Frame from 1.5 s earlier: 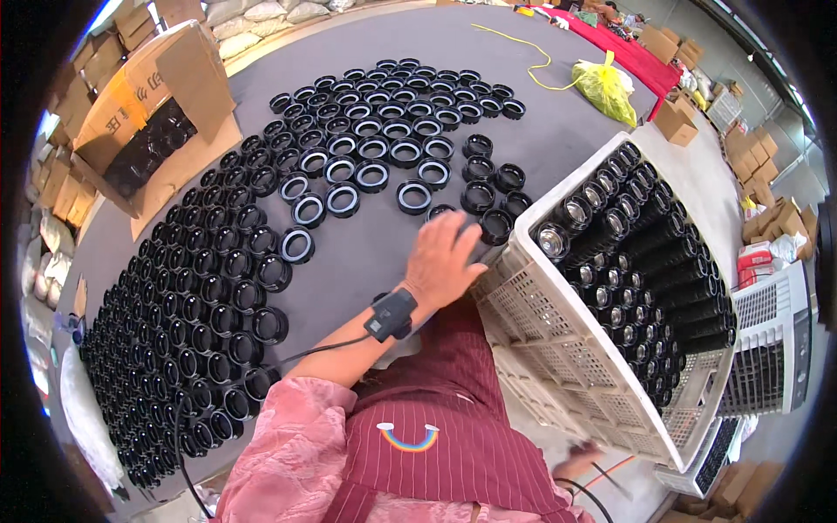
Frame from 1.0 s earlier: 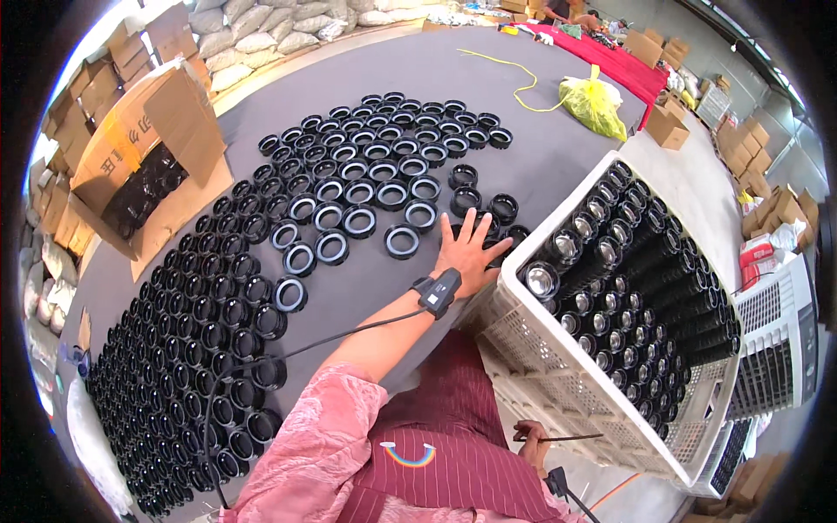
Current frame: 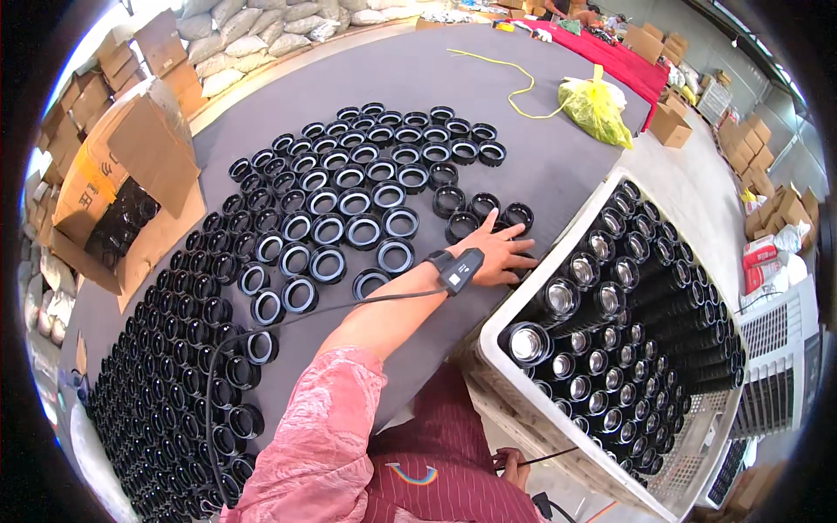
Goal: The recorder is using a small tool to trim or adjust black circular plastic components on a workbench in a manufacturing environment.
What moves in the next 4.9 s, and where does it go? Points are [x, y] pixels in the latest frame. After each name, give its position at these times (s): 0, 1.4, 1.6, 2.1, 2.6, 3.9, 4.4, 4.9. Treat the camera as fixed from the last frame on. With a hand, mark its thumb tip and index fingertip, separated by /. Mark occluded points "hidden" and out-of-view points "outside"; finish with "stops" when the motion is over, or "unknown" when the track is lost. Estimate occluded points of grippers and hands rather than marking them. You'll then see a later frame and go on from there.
thin metal file tool: [541, 459] [533, 450] [530, 436] [443, 321] [420, 341] [425, 422] [407, 449] [382, 419]
black plastic ring: [371, 285] [371, 285] [371, 285] [371, 285] [371, 285] [337, 432] [342, 429] [346, 426]
black plastic ring: [400, 224] [400, 224] [400, 224] [400, 224] [316, 358] [321, 327] stops
left hand: [513, 281]/[535, 262] [408, 230]/[418, 215] [390, 260]/[399, 251] [338, 320]/[347, 315] [310, 365]/[312, 352] [354, 451]/[318, 418] stops
right hand: [513, 451]/[499, 452] [506, 444]/[491, 444] [489, 431]/[474, 432] [445, 368]/[442, 359] [421, 372]/[424, 367] [378, 420]/[371, 418] [346, 431]/[342, 423] [346, 437]/[348, 439]

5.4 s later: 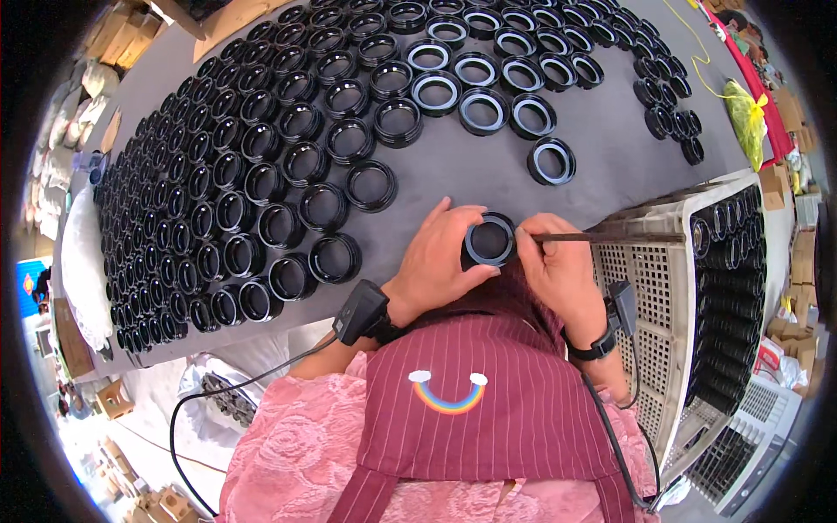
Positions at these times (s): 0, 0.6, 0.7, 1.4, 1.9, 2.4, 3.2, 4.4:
thin metal file tool: [595, 237] [515, 258] [493, 260] [635, 187] [584, 233] [656, 259] [614, 280] [589, 261]
black plastic ring: [489, 241] [486, 234] [487, 236] [586, 176] [592, 175] [663, 152] stops
black plastic ring: [552, 162] [552, 162] [552, 162] [553, 162] [517, 178] [512, 227] [517, 233] [506, 229]
left hand: [491, 272]/[480, 220] [494, 269]/[485, 210] [496, 269]/[487, 210] [541, 189]/[548, 165] [501, 209]/[503, 195] [487, 251]/[497, 234] [493, 253]/[494, 243] [504, 255]/[499, 201]
right hand: [518, 233]/[523, 235] [531, 269]/[527, 248] [521, 277]/[516, 251] [602, 200]/[593, 195] [598, 278]/[599, 269] [606, 255]/[594, 256] [544, 232]/[547, 232] [520, 233]/[521, 230]

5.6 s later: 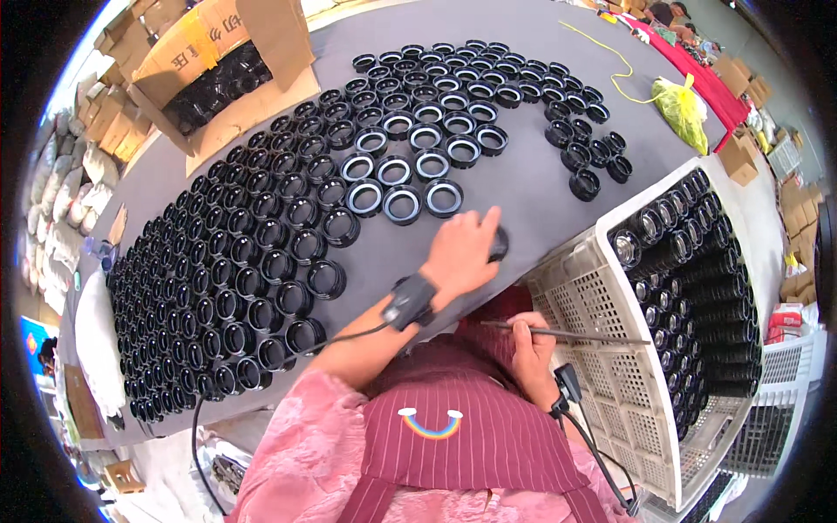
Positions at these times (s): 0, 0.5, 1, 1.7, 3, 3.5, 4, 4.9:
thin metal file tool: [566, 333] [562, 339] [543, 318] [520, 340] [564, 351] [570, 359] [573, 350] [511, 311]
black plastic ring: [493, 243] [541, 198] [541, 198] [541, 198] hidden hidden hidden hidden
black plastic ring: [443, 199] [444, 198] [447, 303] [449, 304] [551, 190] hidden hidden hidden
black plastic ring: [402, 205] [402, 205] [402, 205] [402, 205] [402, 205] [402, 205] [404, 204] [427, 294]
left hand: [491, 263]/[494, 212] [459, 212]/[439, 182] [449, 333]/[438, 290] [445, 331]/[438, 318] [546, 237]/[567, 206] [600, 198]/[613, 165] [475, 212]/[464, 184] [422, 322]/[418, 307]
right hand: [516, 323]/[508, 326] [519, 331]/[511, 332] [483, 311]/[476, 310] [465, 304]/[466, 298] [506, 355]/[505, 360] [521, 361]/[516, 367] [519, 357]/[516, 363] [445, 310]/[443, 306]

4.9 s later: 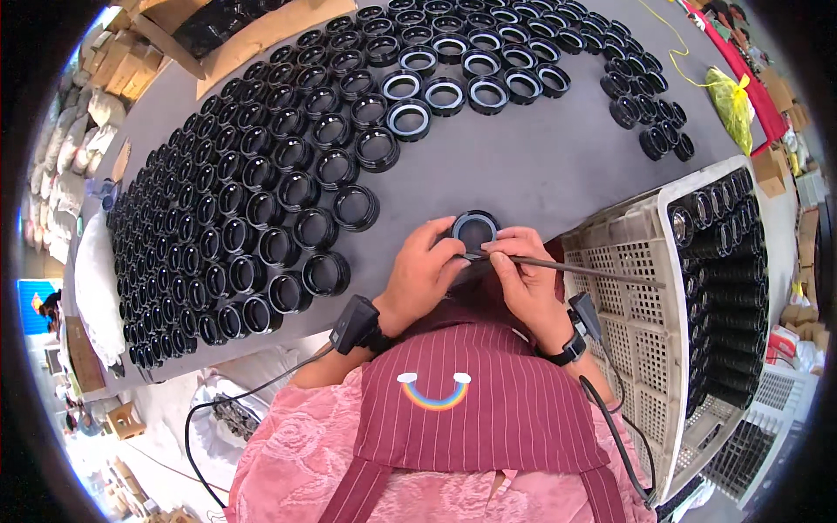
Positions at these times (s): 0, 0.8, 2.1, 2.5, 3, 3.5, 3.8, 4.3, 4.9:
thin metal file tool: [565, 268] [554, 274] [561, 193] [604, 256] [590, 267] [592, 261] [601, 256] [585, 249] [621, 297]
black plastic ring: [475, 234] [476, 235] [573, 144] [585, 137] stops
black plastic ring: [408, 119] [408, 119] [404, 119] [417, 123] [501, 238] [505, 242] [506, 241] [507, 241] [528, 208]
left hand: [461, 264]/[460, 247] [468, 263]/[465, 250] [423, 150]/[408, 120] [426, 143]/[412, 112] [493, 273]/[491, 226] [490, 269]/[488, 248] [493, 270]/[491, 250] [491, 270]/[490, 247] [523, 226]/[519, 182]
right hand: [493, 255]/[491, 250] [487, 241]/[488, 234] [556, 243]/[563, 260] [568, 265]/[550, 275] [527, 254]/[520, 251] [529, 241]/[522, 240] [531, 228]/[534, 227] [514, 253]/[516, 255] [581, 267]/[572, 263]

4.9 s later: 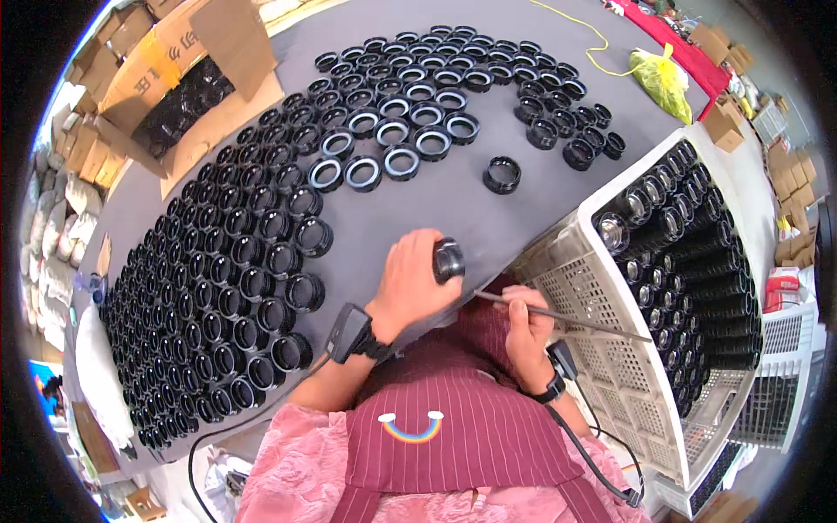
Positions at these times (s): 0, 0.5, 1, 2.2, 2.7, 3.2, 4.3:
thin metal file tool: [562, 316] [572, 333] [558, 324] [498, 209] [515, 189] [506, 209] hidden
black plastic ring: [502, 174] [514, 137] hidden hidden hidden hidden hidden
black plastic ring: [447, 260] [525, 168] [529, 162] [474, 249] [429, 278] [431, 281] [435, 282]
black plastic ring: [364, 173] [364, 173] [359, 167] [390, 228] stops
white gasket ring: hidden hidden [506, 187] [506, 187] [489, 218] [455, 273] [426, 284]
left hand: [453, 276]/[438, 237] [534, 189]/[529, 141] [370, 183]/[360, 148] [452, 224]/[465, 235] [410, 278]/[394, 262] [440, 306]/[416, 258] [440, 306]/[416, 256]
right hand: [515, 300]/[504, 298] [521, 325]/[515, 324] [512, 319]/[505, 319] [515, 238]/[518, 225] [501, 216]/[506, 216] [477, 253]/[475, 259] [444, 269]/[449, 261]

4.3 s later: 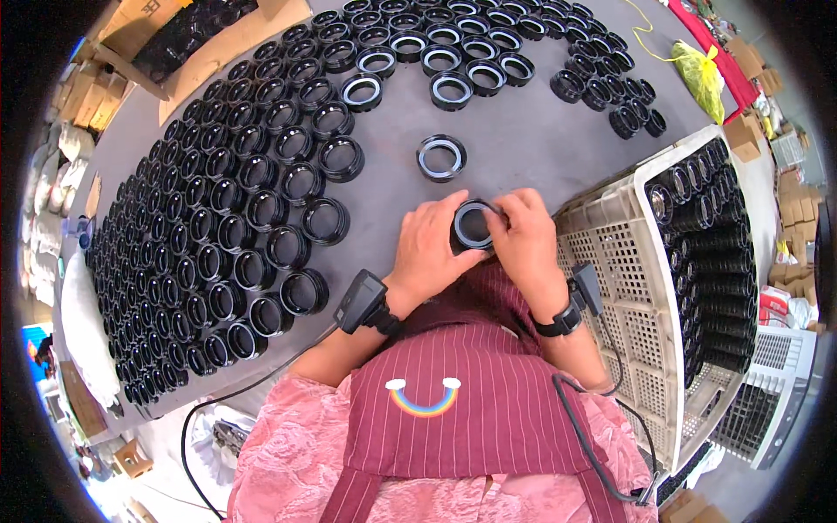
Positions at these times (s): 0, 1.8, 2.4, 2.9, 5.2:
thin metal file tool: hidden [569, 228] [600, 307] [575, 325] hidden
black plastic ring: [476, 225] [480, 225] [551, 159] [579, 125] hidden
left hand: [479, 252]/[463, 194] [475, 258]/[464, 222] [547, 174]/[554, 138] [587, 152]/[591, 94] [679, 145]/[683, 121]
right hand: [490, 212]/[497, 204] [511, 222]/[503, 229] [548, 290]/[539, 296] [526, 312]/[525, 314] unknown

